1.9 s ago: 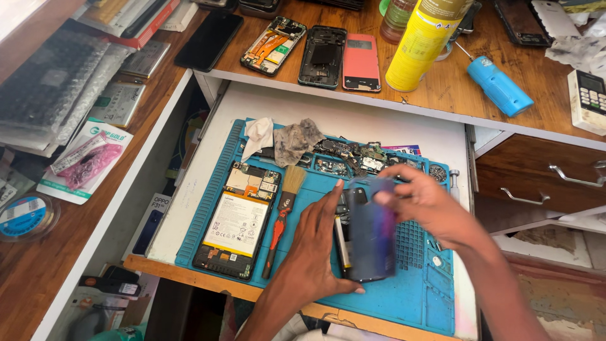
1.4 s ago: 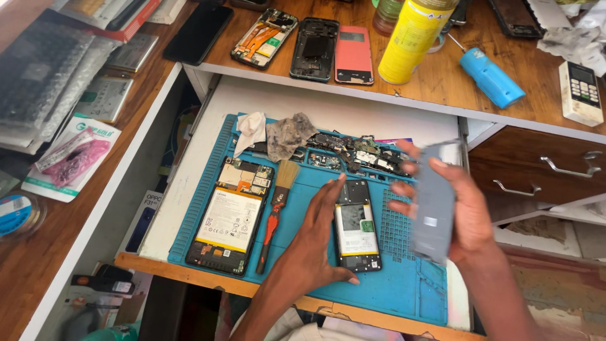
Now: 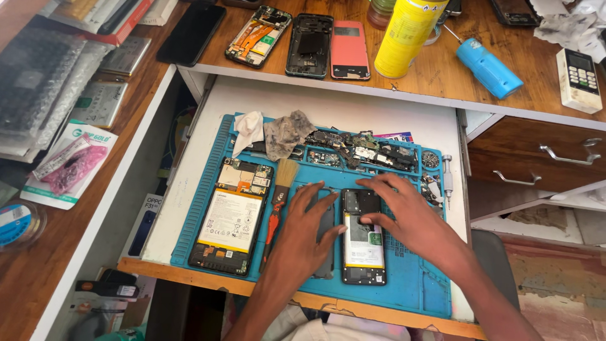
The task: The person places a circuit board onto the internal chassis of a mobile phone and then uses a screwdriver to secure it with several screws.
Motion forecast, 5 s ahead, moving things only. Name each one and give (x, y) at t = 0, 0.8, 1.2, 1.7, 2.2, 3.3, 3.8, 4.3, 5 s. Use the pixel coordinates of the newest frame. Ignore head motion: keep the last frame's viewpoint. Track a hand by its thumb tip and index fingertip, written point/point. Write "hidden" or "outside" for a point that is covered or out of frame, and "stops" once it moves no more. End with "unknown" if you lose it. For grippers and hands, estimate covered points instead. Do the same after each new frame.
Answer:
small black camera lens cover: (350, 201) hidden hidden hidden hidden hidden (342, 180) (331, 192) (317, 209)
left hand: (344, 231)/(335, 194) (351, 248)/(334, 203) (354, 249)/(337, 199) (343, 217)/(347, 192) (350, 219)/(348, 211) (347, 227)/(346, 217) (325, 201)/(335, 189) (304, 213)/(315, 195) (308, 218)/(313, 196)
right hand: (363, 221)/(360, 181) (355, 211)/(358, 192) (354, 213)/(356, 199) (372, 234)/(376, 197) (362, 272)/(375, 202) (365, 272)/(377, 204) (365, 271)/(375, 200) stops

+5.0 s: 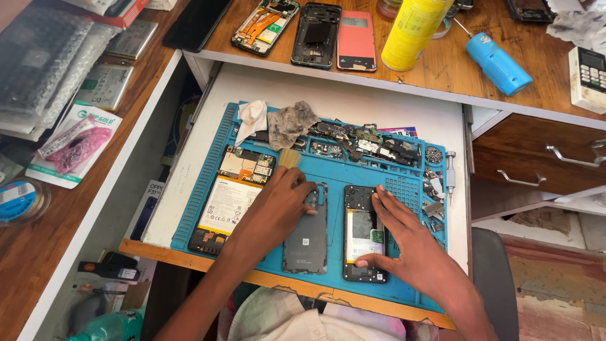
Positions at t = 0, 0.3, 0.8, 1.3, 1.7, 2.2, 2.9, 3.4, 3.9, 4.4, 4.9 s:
small black camera lens cover: (315, 197) (317, 194) (319, 194) (325, 195) (331, 195) (335, 190) stops
silver precision screwdriver: (451, 175) (451, 175) (451, 175) (451, 175) (451, 175) (446, 175) (429, 175) (406, 179) (401, 189) stops
left hand: (307, 207)/(313, 186) (319, 203)/(315, 181) (318, 205)/(320, 183) (327, 215)/(323, 181) (329, 214)/(333, 179) (332, 219)/(333, 175) (328, 255)/(342, 196) (356, 271)/(363, 232) (353, 282)/(365, 239) stops
right hand: (361, 264)/(372, 193) (360, 263)/(372, 193) (361, 262)/(373, 193) (354, 258)/(364, 191) (345, 257)/(351, 205) (445, 180)/(461, 167) (426, 184)/(435, 151) (398, 191)/(417, 146) (391, 203)/(401, 172) (413, 194)/(407, 165) (405, 195)/(400, 174)

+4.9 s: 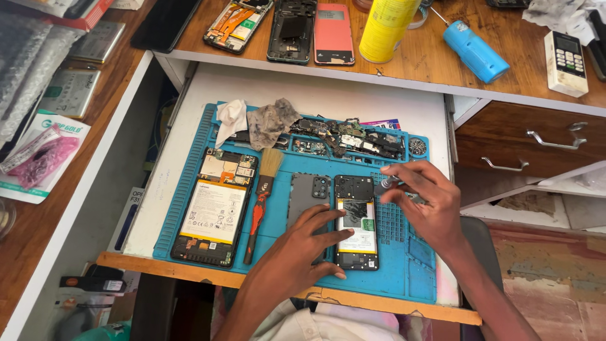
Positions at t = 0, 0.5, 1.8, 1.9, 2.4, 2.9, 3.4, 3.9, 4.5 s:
left hand: (341, 279)/(349, 236) (341, 280)/(351, 236) (339, 280)/(347, 228) (338, 280)/(346, 228) (338, 280)/(346, 228) (325, 251)/(337, 237) (321, 253)/(335, 233) (319, 253)/(335, 231) (312, 253)/(334, 234)
right hand: (391, 188)/(384, 167) (395, 180)/(382, 161) (402, 181)/(393, 160) (400, 183)/(393, 161) (402, 185)/(396, 159) (409, 181)/(400, 157) stops

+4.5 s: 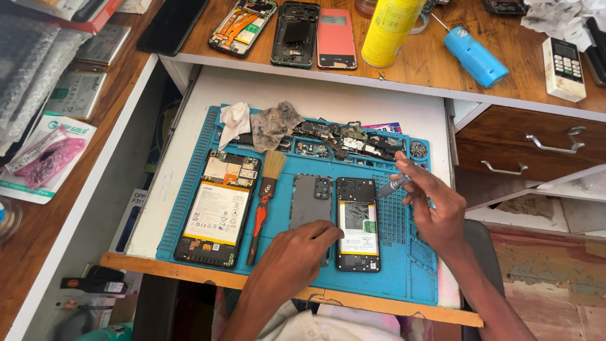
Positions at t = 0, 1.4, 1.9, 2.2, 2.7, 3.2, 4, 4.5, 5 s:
silver precision screwdriver: (391, 187) (395, 183) (398, 175) stops
left hand: (314, 254)/(337, 235) (318, 256)/(336, 238) (337, 240)/(347, 232) (363, 221)/(356, 198) (360, 211)/(350, 213) (366, 212)/(361, 200) (365, 210)/(352, 201) stops
right hand: (410, 185)/(402, 159) (414, 182)/(408, 153) (398, 183)/(411, 143) (403, 179)/(418, 131) (400, 182)/(421, 135) (394, 179)/(407, 137) stops

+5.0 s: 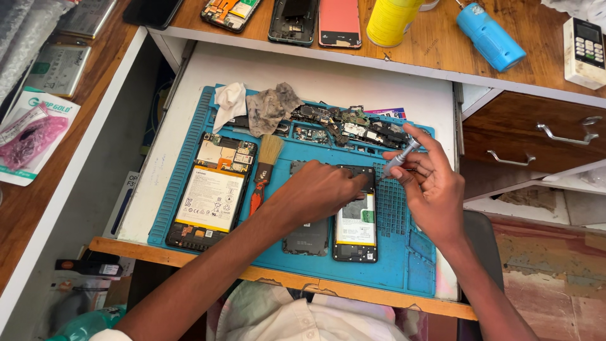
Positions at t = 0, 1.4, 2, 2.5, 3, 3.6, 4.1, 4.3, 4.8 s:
left hand: (358, 198)/(350, 188) (356, 193)/(372, 179) (358, 193)/(367, 180) (362, 192)/(362, 189) (360, 189)/(362, 184) (356, 190)/(363, 180) (356, 187)/(360, 180) (354, 188)/(359, 178) (361, 176)/(352, 173)
right hand: (394, 169)/(406, 126) (397, 165)/(414, 122) (400, 164)/(419, 122) (397, 165)/(415, 124) (396, 166)/(413, 125) (395, 166)/(412, 126) (394, 166)/(408, 126) (393, 166)/(407, 125) (389, 169)/(402, 127)

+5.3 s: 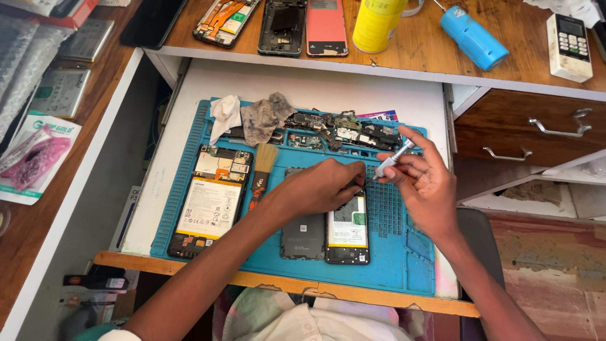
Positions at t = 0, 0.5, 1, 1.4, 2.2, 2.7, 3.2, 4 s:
silver precision screwdriver: (390, 162) (393, 162) (386, 174) (387, 172) (452, 126) (463, 115) (401, 160) (380, 169)
left hand: (359, 191)/(359, 182) (360, 192)/(358, 185) (352, 190)/(356, 184) (352, 190)/(356, 183) (352, 192)/(355, 184) (349, 192)/(357, 184) (354, 198)/(350, 178) (351, 199)/(347, 177)
right hand: (386, 170)/(399, 127) (390, 168)/(405, 125) (383, 182)/(386, 141) (388, 175)/(392, 138) (455, 124)/(454, 112) (467, 109)/(465, 109) (401, 158)/(409, 140) (379, 172)/(384, 135)

